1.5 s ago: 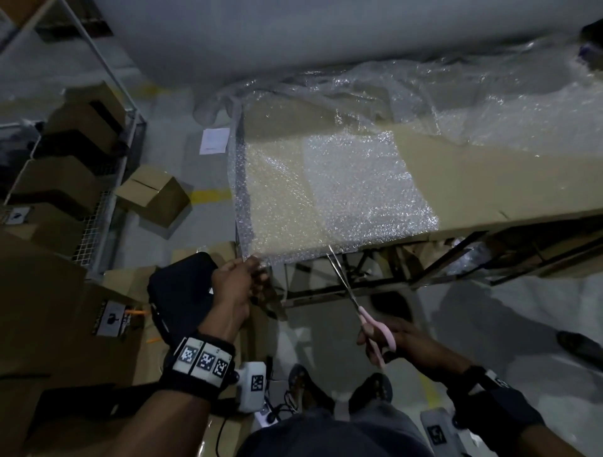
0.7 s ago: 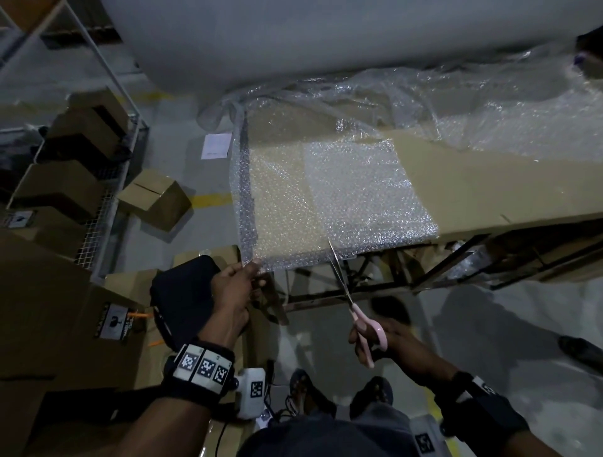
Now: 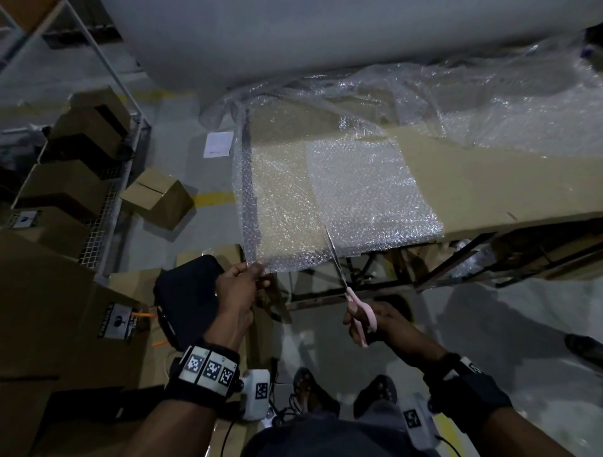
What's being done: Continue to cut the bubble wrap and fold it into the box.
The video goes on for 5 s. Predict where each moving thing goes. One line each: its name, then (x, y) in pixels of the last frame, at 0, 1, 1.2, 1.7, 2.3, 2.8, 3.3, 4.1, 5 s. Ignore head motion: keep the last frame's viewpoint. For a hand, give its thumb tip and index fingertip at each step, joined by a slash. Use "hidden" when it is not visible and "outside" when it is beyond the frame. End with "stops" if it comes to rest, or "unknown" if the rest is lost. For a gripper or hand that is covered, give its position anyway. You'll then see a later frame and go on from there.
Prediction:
pink-handled scissors: (349, 290) (338, 283) (335, 278) (333, 279) (329, 278) (324, 269) (323, 267) (320, 254) (319, 248)
left hand: (261, 263)/(258, 264) (260, 263)/(256, 264) (258, 264)/(256, 263) (256, 262)/(253, 264) (292, 274)/(282, 239) (293, 258)/(298, 250) (292, 259)/(298, 253) (292, 269)/(299, 255) (294, 270)/(300, 257)
right hand: (351, 303)/(346, 323) (331, 299)/(336, 313) (327, 293)/(331, 309) (327, 302)/(339, 316) (324, 298)/(325, 317) (316, 282)/(319, 299) (316, 283)/(324, 302) (310, 264)/(317, 291) (311, 258)/(317, 283)

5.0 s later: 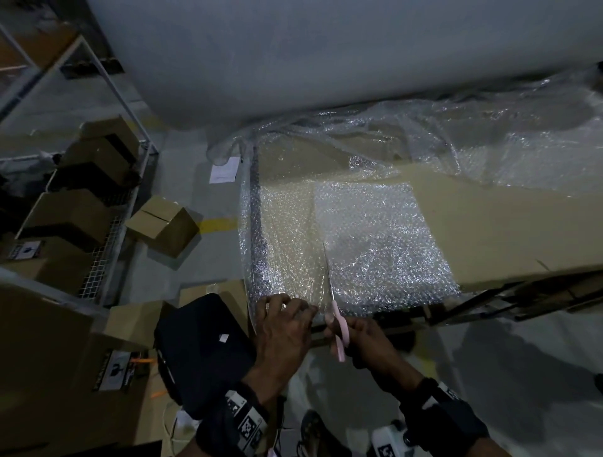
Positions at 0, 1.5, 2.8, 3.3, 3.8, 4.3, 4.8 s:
pink-handled scissors: (334, 305) (330, 297) (331, 288) (330, 287) (330, 280) (332, 282) (328, 279)
left hand: (307, 327)/(314, 312) (309, 330)/(314, 317) (312, 339)/(317, 324) (311, 341)/(316, 327) (312, 344)/(317, 330) (298, 263)/(292, 250) (316, 258)/(301, 224)
right hand: (327, 320)/(333, 345) (323, 309)/(329, 334) (321, 293)/(327, 318) (320, 292)/(328, 315) (320, 287)/(324, 307) (322, 288)/(331, 313) (318, 296)/(329, 314)

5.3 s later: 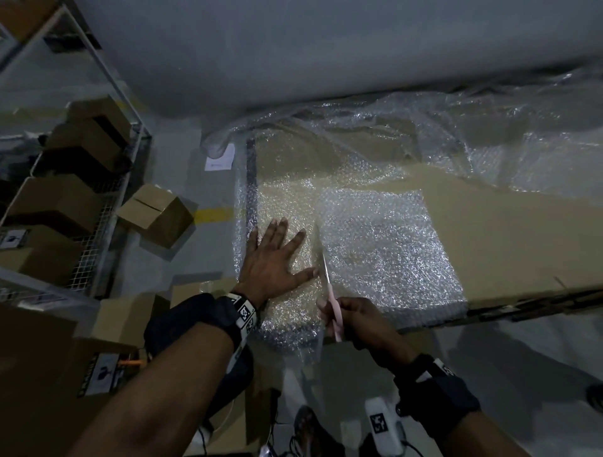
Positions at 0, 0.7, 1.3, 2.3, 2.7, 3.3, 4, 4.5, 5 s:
pink-handled scissors: (331, 291) (327, 274) (325, 266) (322, 255) (322, 245) (319, 237) (318, 227) (316, 221) (363, 249)
large bubble wrap sheet: (292, 211) (291, 209) (291, 207) (289, 206) (289, 204) (289, 203) (288, 202) (288, 201) (295, 198)
right hand: (320, 302)/(328, 325) (318, 285)/(322, 308) (314, 276)/(317, 298) (314, 258)/(319, 289) (310, 246)/(318, 274) (309, 245)/(316, 267) (310, 228)/(312, 253) (305, 217)/(308, 243) (366, 251)/(367, 280)

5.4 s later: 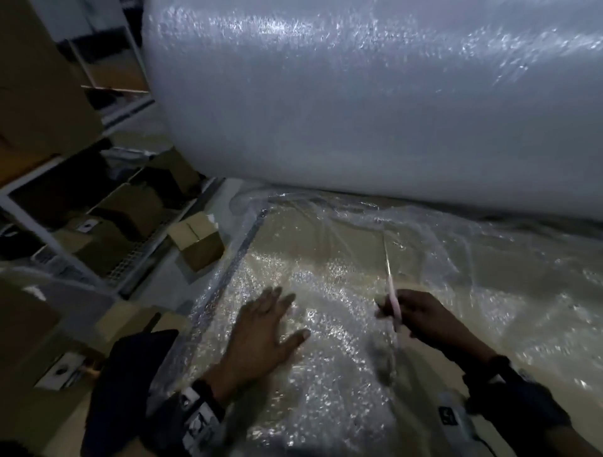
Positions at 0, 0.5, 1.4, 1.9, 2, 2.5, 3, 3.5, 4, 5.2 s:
pink-handled scissors: (392, 287) (348, 241) (378, 280) (364, 280) (360, 281) (373, 273) (399, 277) (368, 274) (335, 271) (323, 272)
large bubble wrap sheet: (269, 270) (260, 288) stops
left hand: (307, 332)/(292, 291) (352, 353)/(312, 321) stops
right hand: (381, 298)/(380, 313) (360, 255)/(359, 250) (385, 278)/(393, 298) (369, 278)/(379, 298) (366, 279)/(376, 298) (380, 271)/(392, 286) (407, 274)/(407, 283) (375, 272)/(387, 288) (336, 267)/(346, 287) (327, 274)/(335, 292)

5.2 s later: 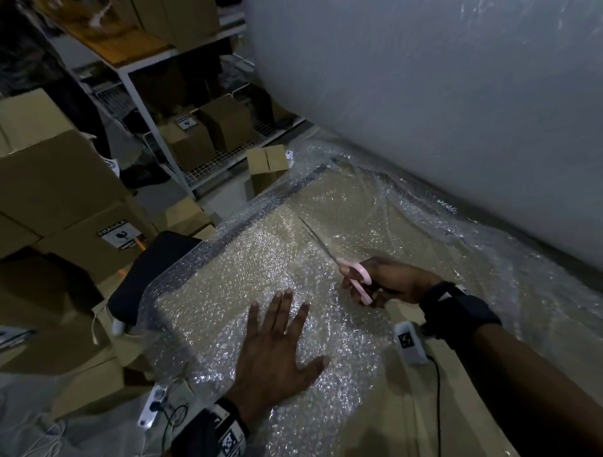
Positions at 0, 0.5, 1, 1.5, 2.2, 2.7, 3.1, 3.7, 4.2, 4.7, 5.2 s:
pink-handled scissors: (340, 262) (336, 259) (374, 280) (366, 304) (229, 286) (243, 267) (248, 263) (248, 270) (252, 272) (256, 264) (267, 260)
large bubble wrap sheet: (268, 248) (268, 248) (268, 248) (268, 248) (280, 234) stops
left hand: (327, 358)/(304, 304) (327, 358)/(304, 304) (327, 361)/(304, 305) (283, 269)/(288, 246) (255, 268)/(273, 242) stops
right hand: (342, 266)/(346, 288) (336, 268)/(341, 284) (376, 280)/(378, 304) (372, 327)/(364, 337) (224, 285)/(216, 308) (231, 258)/(232, 286) (231, 257)/(236, 289) (233, 269)/(238, 292) (235, 275)/(240, 300) (238, 263)/(251, 287) (252, 260)/(258, 282)

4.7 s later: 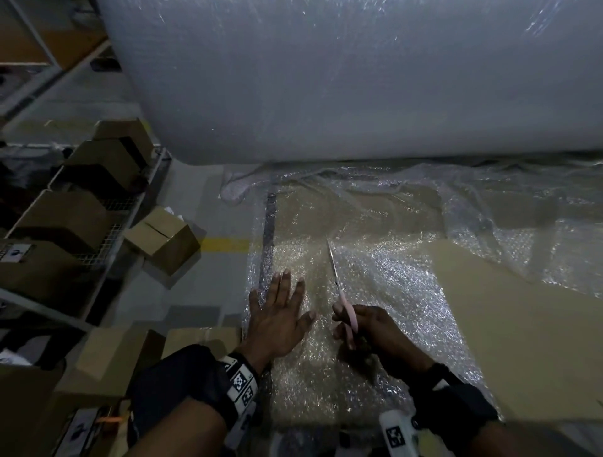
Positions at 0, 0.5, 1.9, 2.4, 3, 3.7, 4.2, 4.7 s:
pink-handled scissors: (343, 298) (348, 287) (525, 319) (581, 350) (579, 347) (579, 341) (575, 348) (575, 348)
square bubble wrap piece: (407, 322) (407, 322) (407, 322) (407, 322) (407, 322) (407, 322) (405, 337) (419, 342)
left hand: (314, 310)/(301, 278) (314, 311)/(301, 279) (428, 375)/(405, 349) (570, 365)/(547, 369) (554, 366)/(558, 377) (538, 359)/(522, 356) (384, 367)/(370, 344) (374, 372)/(360, 341)
right hand: (338, 308)/(337, 324) (342, 297)/(339, 315) (511, 343)/(518, 347) (539, 352)/(547, 353) (542, 363)/(554, 371) (547, 353)/(545, 349) (444, 324)/(464, 335) (479, 289)/(479, 295)

